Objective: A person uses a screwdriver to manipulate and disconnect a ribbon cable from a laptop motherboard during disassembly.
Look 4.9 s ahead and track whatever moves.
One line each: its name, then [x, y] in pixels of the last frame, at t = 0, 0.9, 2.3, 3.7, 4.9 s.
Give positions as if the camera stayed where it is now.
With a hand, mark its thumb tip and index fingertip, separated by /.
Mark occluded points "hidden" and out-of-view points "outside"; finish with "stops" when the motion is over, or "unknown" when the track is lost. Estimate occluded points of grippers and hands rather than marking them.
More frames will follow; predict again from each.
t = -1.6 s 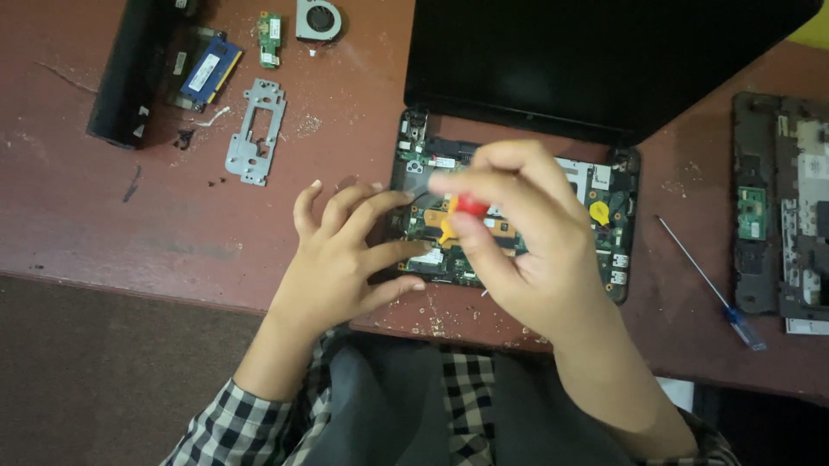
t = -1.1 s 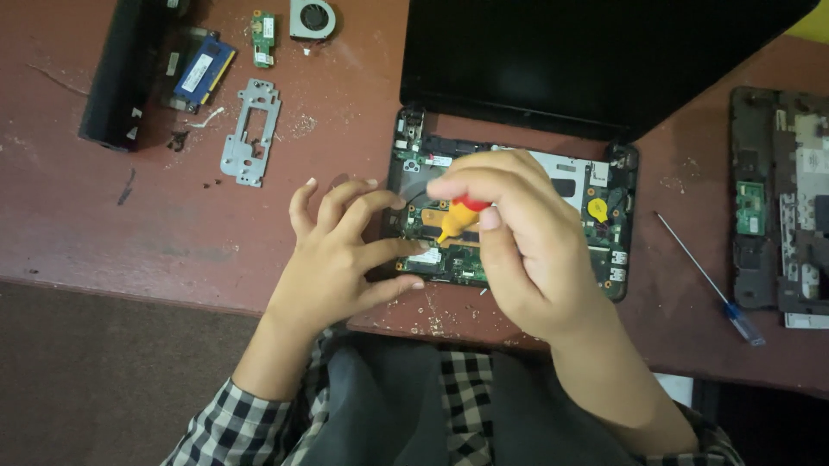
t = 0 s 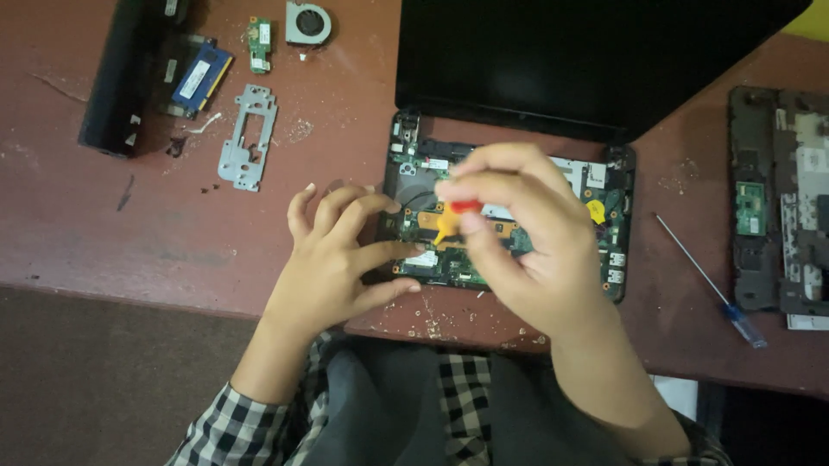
yellow screwdriver with red cap: [449, 220] [480, 220] [485, 218] [447, 220] [417, 226]
left hand: [423, 285]/[413, 250] [421, 278]/[409, 234] [230, 186]/[222, 178] [419, 270]/[412, 230] [417, 276]/[407, 233]
right hand: [466, 206]/[443, 189] [516, 212]/[522, 191] [519, 215]/[525, 191] [469, 214]/[475, 198] [415, 243]/[391, 199]

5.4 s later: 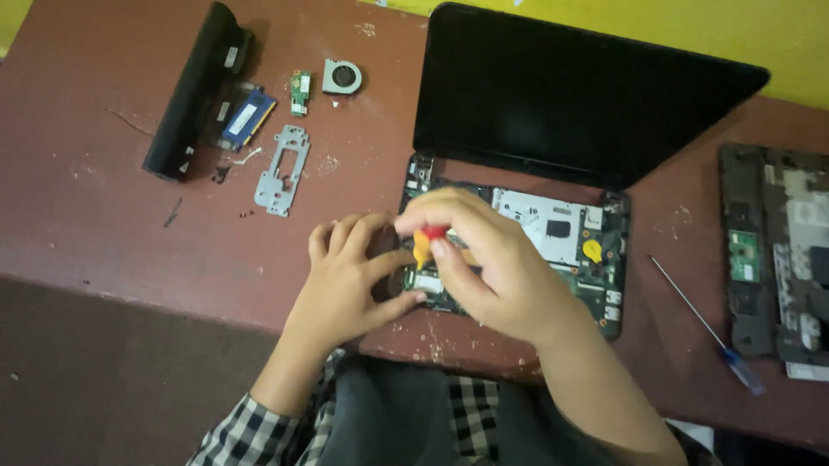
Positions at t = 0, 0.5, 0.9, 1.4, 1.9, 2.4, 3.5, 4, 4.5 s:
yellow screwdriver with red cap: [424, 243] [430, 243] [433, 251] [426, 249] [425, 253] [430, 257] [441, 262] [459, 253] [542, 256]
left hand: [425, 294]/[416, 259] [425, 290]/[419, 257] [423, 291]/[416, 260] [420, 283]/[419, 257] [422, 283]/[420, 255] [422, 282]/[418, 256] [421, 282]/[419, 258] [422, 286]/[423, 253] [304, 232]/[310, 229]
right hand: [437, 237]/[402, 227] [421, 247]/[419, 229] [421, 251]/[417, 243] [446, 245]/[417, 221] [438, 256]/[417, 243] [427, 253]/[420, 246] [430, 265]/[433, 254] [478, 251]/[473, 233] [584, 263]/[598, 254]

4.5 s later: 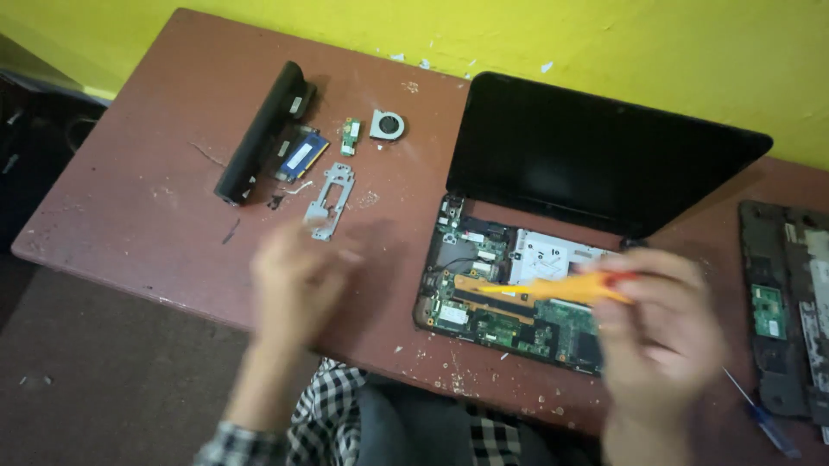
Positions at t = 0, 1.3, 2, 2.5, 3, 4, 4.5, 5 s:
yellow screwdriver with red cap: [563, 287] [618, 358] [601, 366] stops
small wireless card with white label: [452, 315] hidden hidden [302, 204] [269, 236] [277, 234] stops
left hand: [344, 256]/[350, 253] [442, 306]/[471, 318] [436, 290]/[468, 309] [293, 212]/[310, 192] [242, 241]/[270, 222] unknown
right hand: [602, 296]/[615, 288] [633, 321]/[627, 301] [601, 324]/[585, 314] [596, 328]/[584, 316] [597, 323]/[587, 312] [604, 320]/[593, 309] [607, 316]/[599, 299] [616, 317]/[615, 293]

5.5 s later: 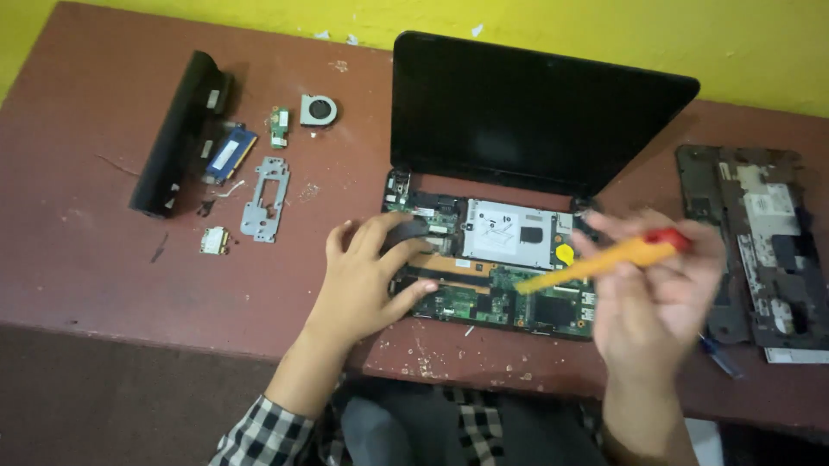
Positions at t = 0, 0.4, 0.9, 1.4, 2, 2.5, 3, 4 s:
yellow screwdriver with red cap: [604, 261] [469, 210] [455, 223] [445, 215] stops
right hand: [617, 262]/[670, 227] [470, 216]/[491, 184] [441, 233]/[477, 199] [437, 219]/[448, 206] [455, 200]/[441, 180] [468, 199]/[435, 187] [466, 203]/[437, 181] [444, 212]/[444, 186]

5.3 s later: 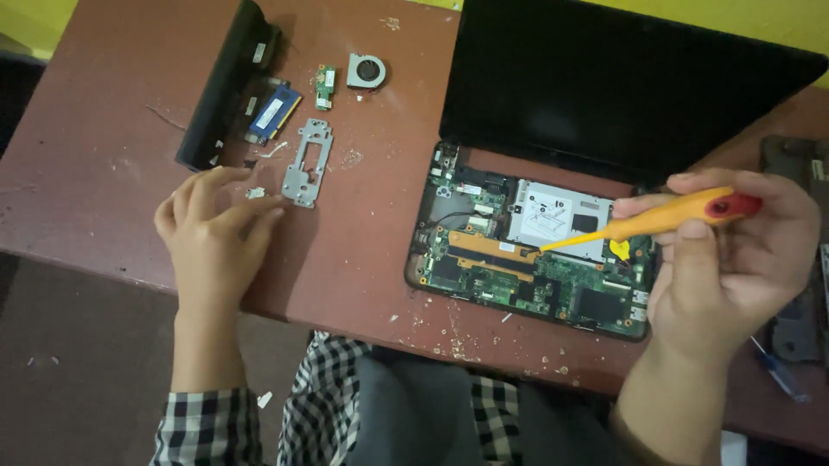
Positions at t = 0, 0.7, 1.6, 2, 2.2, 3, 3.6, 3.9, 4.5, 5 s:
yellow screwdriver with red cap: [654, 221] [622, 207] [508, 197] [509, 197] [509, 195] [476, 213] [471, 210] [474, 208] [471, 201] [476, 199]
left hand: [277, 210]/[277, 203] [288, 209]/[280, 193] [454, 259]/[447, 227] stops
right hand: [689, 210]/[723, 182] [654, 200]/[701, 157] [511, 195]/[533, 157] [515, 193]/[538, 155] [514, 192]/[537, 154] [461, 211]/[473, 207] [479, 203]/[459, 175] [472, 197]/[461, 182] [488, 196]/[460, 160] [496, 185]/[471, 165]

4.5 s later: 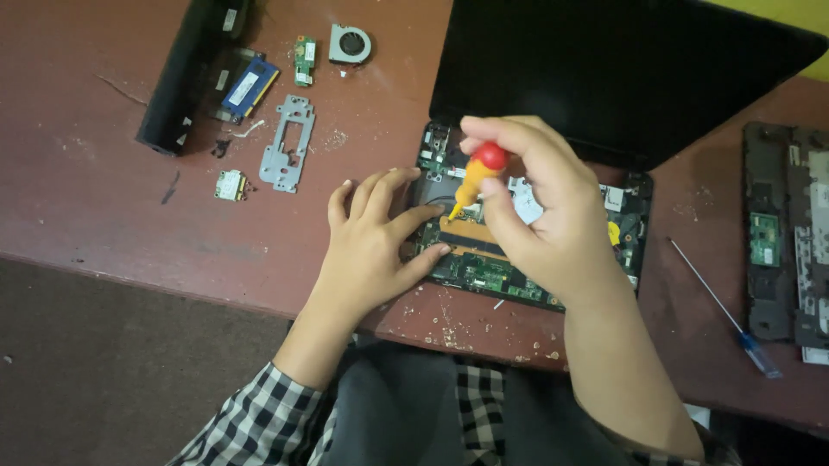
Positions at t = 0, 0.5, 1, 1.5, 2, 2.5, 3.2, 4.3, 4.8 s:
yellow screwdriver with red cap: [473, 181] [478, 179] [479, 187] [512, 186] [523, 184] [500, 184] [504, 179] [474, 194] [490, 188]
right hand: [490, 176]/[462, 136] [499, 165]/[473, 142] [475, 185]/[476, 161] [530, 177]/[538, 130] [549, 172]/[554, 143] [518, 169]/[525, 138] [514, 171]/[528, 142] [503, 185]/[476, 166] [526, 175]/[505, 157]

